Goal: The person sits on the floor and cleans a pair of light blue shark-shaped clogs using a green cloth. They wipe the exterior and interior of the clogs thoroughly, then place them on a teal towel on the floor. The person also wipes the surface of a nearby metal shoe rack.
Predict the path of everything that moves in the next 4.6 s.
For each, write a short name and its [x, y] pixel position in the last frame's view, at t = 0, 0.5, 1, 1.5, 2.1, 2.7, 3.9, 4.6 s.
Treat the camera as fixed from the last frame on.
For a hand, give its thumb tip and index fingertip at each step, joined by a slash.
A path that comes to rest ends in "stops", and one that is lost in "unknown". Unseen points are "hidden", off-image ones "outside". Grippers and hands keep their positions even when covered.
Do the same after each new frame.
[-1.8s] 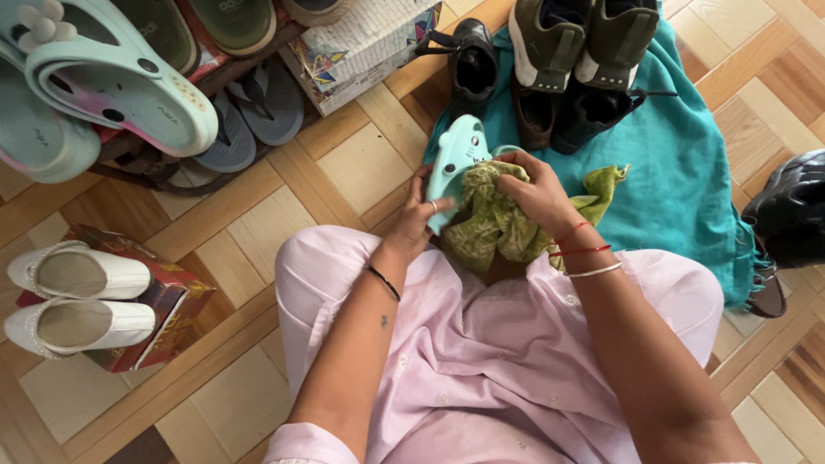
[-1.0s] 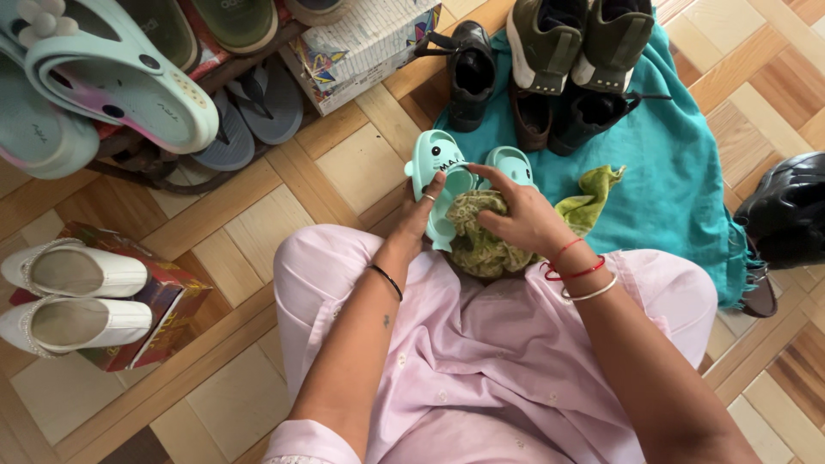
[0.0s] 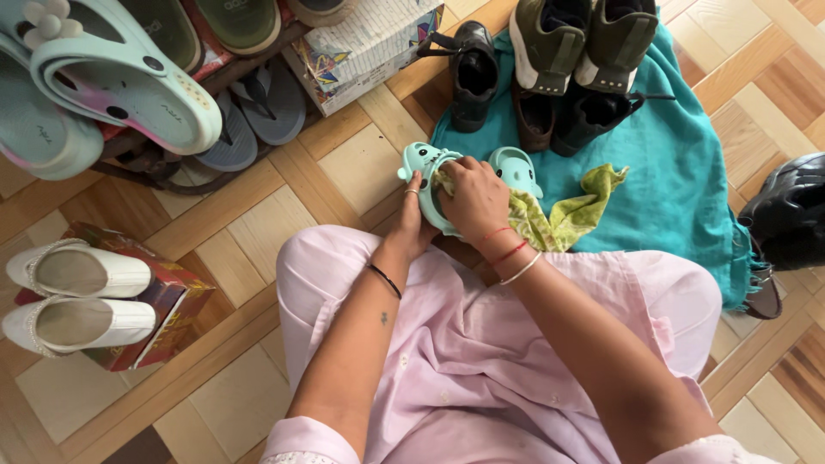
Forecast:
light blue shark clog: [429, 182] [431, 178] [437, 175] [450, 180] [457, 189] [441, 180] [473, 171] [436, 184]
green patterned cloth: [535, 217] [536, 223] [496, 230] [524, 193] [525, 198] [504, 210] [512, 231] [495, 209]
left hand: [414, 173]/[444, 175] [408, 169]/[441, 169] [426, 173]/[439, 167] [429, 189]/[448, 185] [435, 191]/[452, 189] [413, 179]/[433, 170] [484, 217]/[434, 160] [411, 179]/[414, 181]
right hand: [441, 190]/[441, 169] [441, 221]/[428, 202] [489, 191]/[482, 177] [513, 182]/[500, 159] [507, 154]/[490, 123] [489, 177]/[481, 154] [492, 190]/[503, 187] [503, 167]/[513, 158]

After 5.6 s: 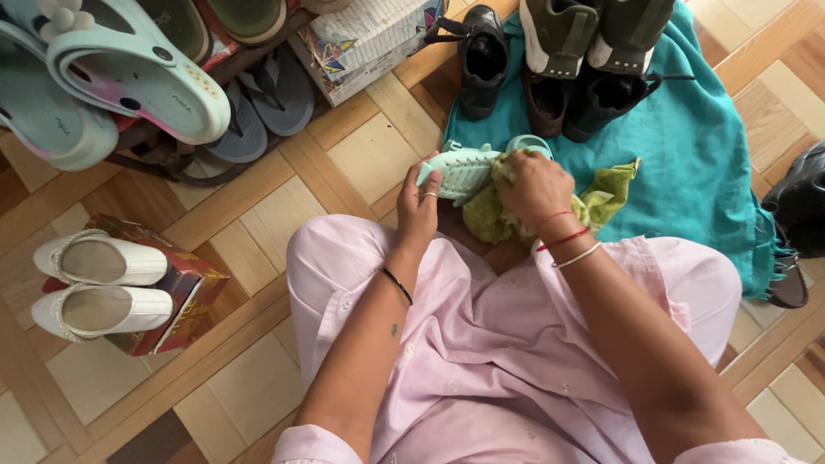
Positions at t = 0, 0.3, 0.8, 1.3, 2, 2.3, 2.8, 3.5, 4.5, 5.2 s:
light blue shark clog: [460, 174] [460, 159] [460, 158] [461, 168] [454, 172] [455, 174] [467, 154] [477, 166] [505, 152] [505, 152]
light blue shark clog: [528, 146] [528, 146] [528, 146] [528, 146] [528, 146] [528, 146] [528, 146] [528, 146] [520, 174] [531, 175]
green patterned cloth: [496, 206] [494, 189] [502, 198] [514, 211] [499, 211] [514, 232] [575, 224] [550, 235] [555, 211] [559, 208]
left hand: [435, 173]/[436, 159] [446, 186]/[447, 164] [424, 186]/[431, 171] [418, 176]/[421, 167] [426, 185]/[412, 153] [404, 174]/[406, 165] [417, 181]/[409, 174] [431, 201]/[416, 188] [455, 193]/[454, 183] [464, 189]/[470, 168]
right hand: [497, 177]/[506, 161] [493, 168]/[484, 142] [500, 173]/[496, 151] [517, 171]/[526, 156] [500, 173]/[509, 154] [511, 194]/[510, 186] [578, 185]/[588, 188] [535, 209]/[544, 196] [577, 164]/[590, 151] [551, 175]/[552, 146]

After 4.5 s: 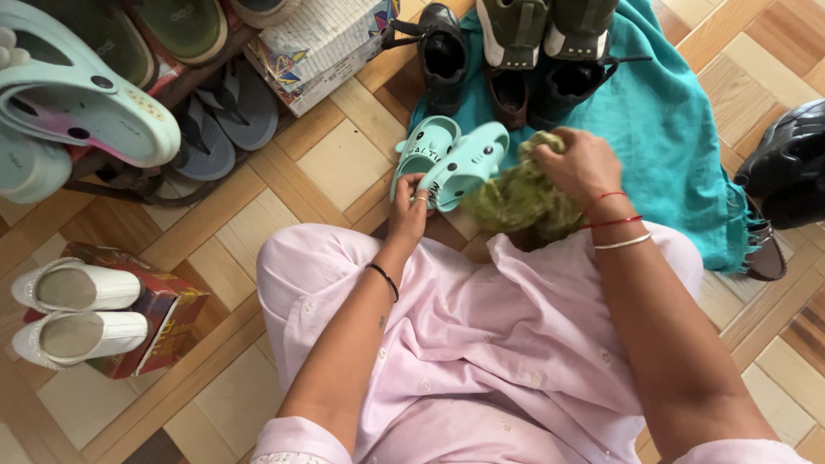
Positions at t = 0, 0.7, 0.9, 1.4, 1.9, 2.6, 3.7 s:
light blue shark clog: [465, 165] [465, 166] [456, 170] [455, 168] [450, 157] [417, 133] [399, 139]
green patterned cloth: [522, 197] [526, 194] [519, 179] [511, 163] [518, 167] [487, 147] [489, 194]
left hand: [425, 188]/[424, 177] [431, 184]/[435, 162] [441, 185]/[435, 161] [443, 184]/[435, 161] [420, 174]/[425, 157] [413, 172]/[408, 147] [386, 137]/[410, 126]
right hand: [538, 148]/[551, 133] [515, 161]/[514, 132] [503, 166]/[495, 135] [507, 159]/[493, 130] [515, 150]/[505, 113] [456, 167]/[453, 119] [490, 168]/[485, 127]

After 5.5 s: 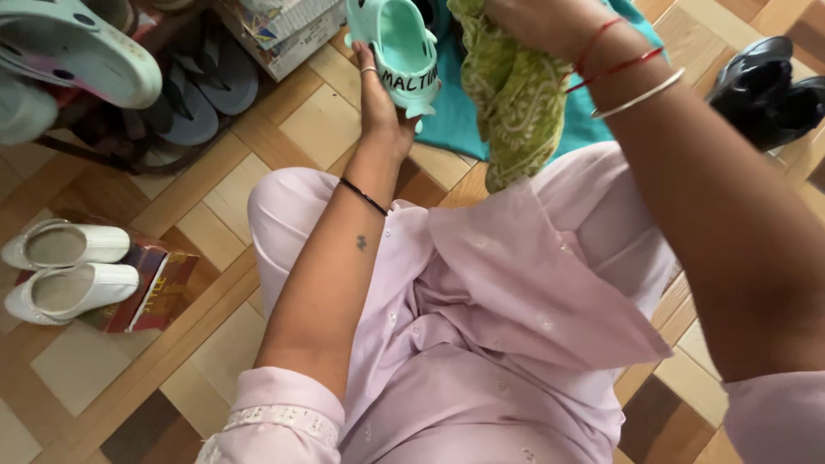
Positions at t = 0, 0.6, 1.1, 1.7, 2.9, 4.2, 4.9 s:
light blue shark clog: [400, 49] [417, 83] [385, 78] [399, 81] [446, 111] [424, 116] [423, 114]
green patterned cloth: [516, 97] [500, 126] [476, 129] [480, 130] [510, 144] [492, 171] [490, 188]
left hand: [358, 41]/[398, 31] [386, 78]/[424, 82] [350, 78]/[389, 69] [365, 80]/[406, 78] [418, 108]/[438, 112] [393, 111]/[418, 109] [395, 112]/[425, 111]
right hand: [503, 8]/[509, 10] [501, 65]/[492, 45] [477, 73]/[461, 58] [484, 75]/[469, 58] [507, 101]/[494, 76] [489, 128]/[469, 129] [471, 162]/[431, 119]

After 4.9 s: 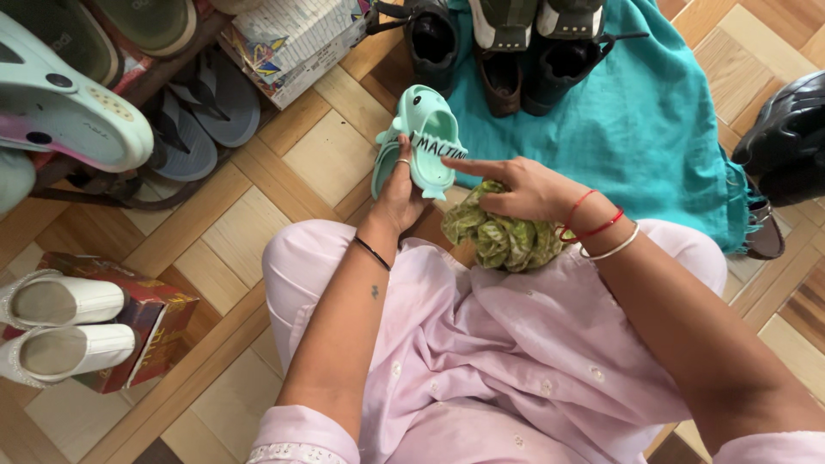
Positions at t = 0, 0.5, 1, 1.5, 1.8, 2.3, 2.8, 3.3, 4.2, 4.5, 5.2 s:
light blue shark clog: [431, 139] [445, 148] [433, 143] [441, 125] [435, 127] [439, 125] [433, 118] [432, 124] [436, 136] stops
green patterned cloth: [507, 232] [518, 219] [506, 201] [488, 216] [556, 147] [507, 193] [473, 187] [487, 186] [494, 199] [499, 206] [540, 215]
left hand: [400, 138]/[432, 136] [417, 141]/[452, 146] [410, 141]/[436, 140] [414, 140]/[434, 126] [413, 136]/[423, 117] [414, 136]/[421, 117] [405, 133]/[421, 118] [400, 131]/[423, 122] [425, 142]/[437, 128] [426, 146]/[436, 127] [410, 136]/[440, 139]
right hand: [486, 204]/[442, 154] [499, 181]/[471, 112] [504, 158]/[483, 123] [458, 207]/[435, 181] [505, 169]/[510, 162] [478, 196]/[454, 179] [452, 189]/[434, 153] [469, 165]/[455, 133] [459, 168]/[446, 142] [464, 176]/[447, 152] [525, 198]/[515, 193]

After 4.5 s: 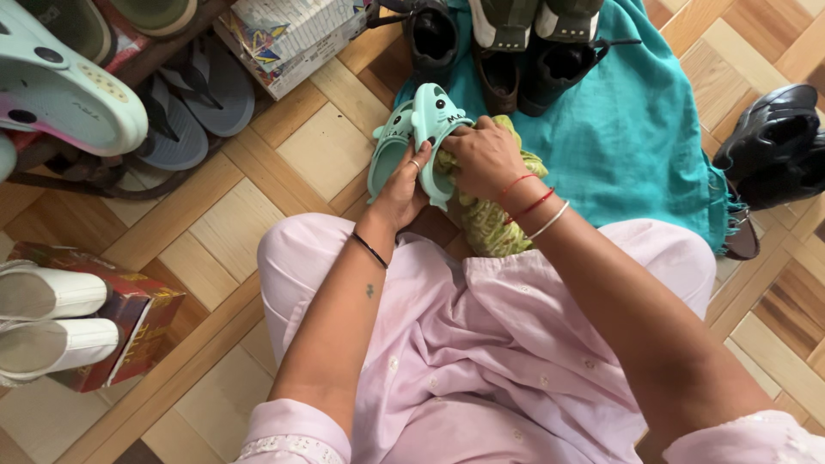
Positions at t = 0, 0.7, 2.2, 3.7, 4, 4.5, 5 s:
light blue shark clog: [437, 137] [435, 138] [470, 173] [471, 140] [471, 140] [469, 156] [450, 156]
green patterned cloth: [495, 206] [535, 215] [528, 186] [508, 191] [503, 201] [517, 187] [483, 207]
left hand: [425, 144]/[434, 127] [408, 135]/[438, 139] [446, 170]/[463, 157] [464, 212]/[468, 147] [446, 189]/[443, 136] [449, 161]/[448, 154] [425, 155]/[429, 147]
right hand: [461, 175]/[445, 151] [521, 199]/[511, 194] [542, 129]/[525, 104] [521, 140]/[507, 137] [513, 148]/[503, 128] [540, 134]/[554, 113] [469, 199]/[446, 144]

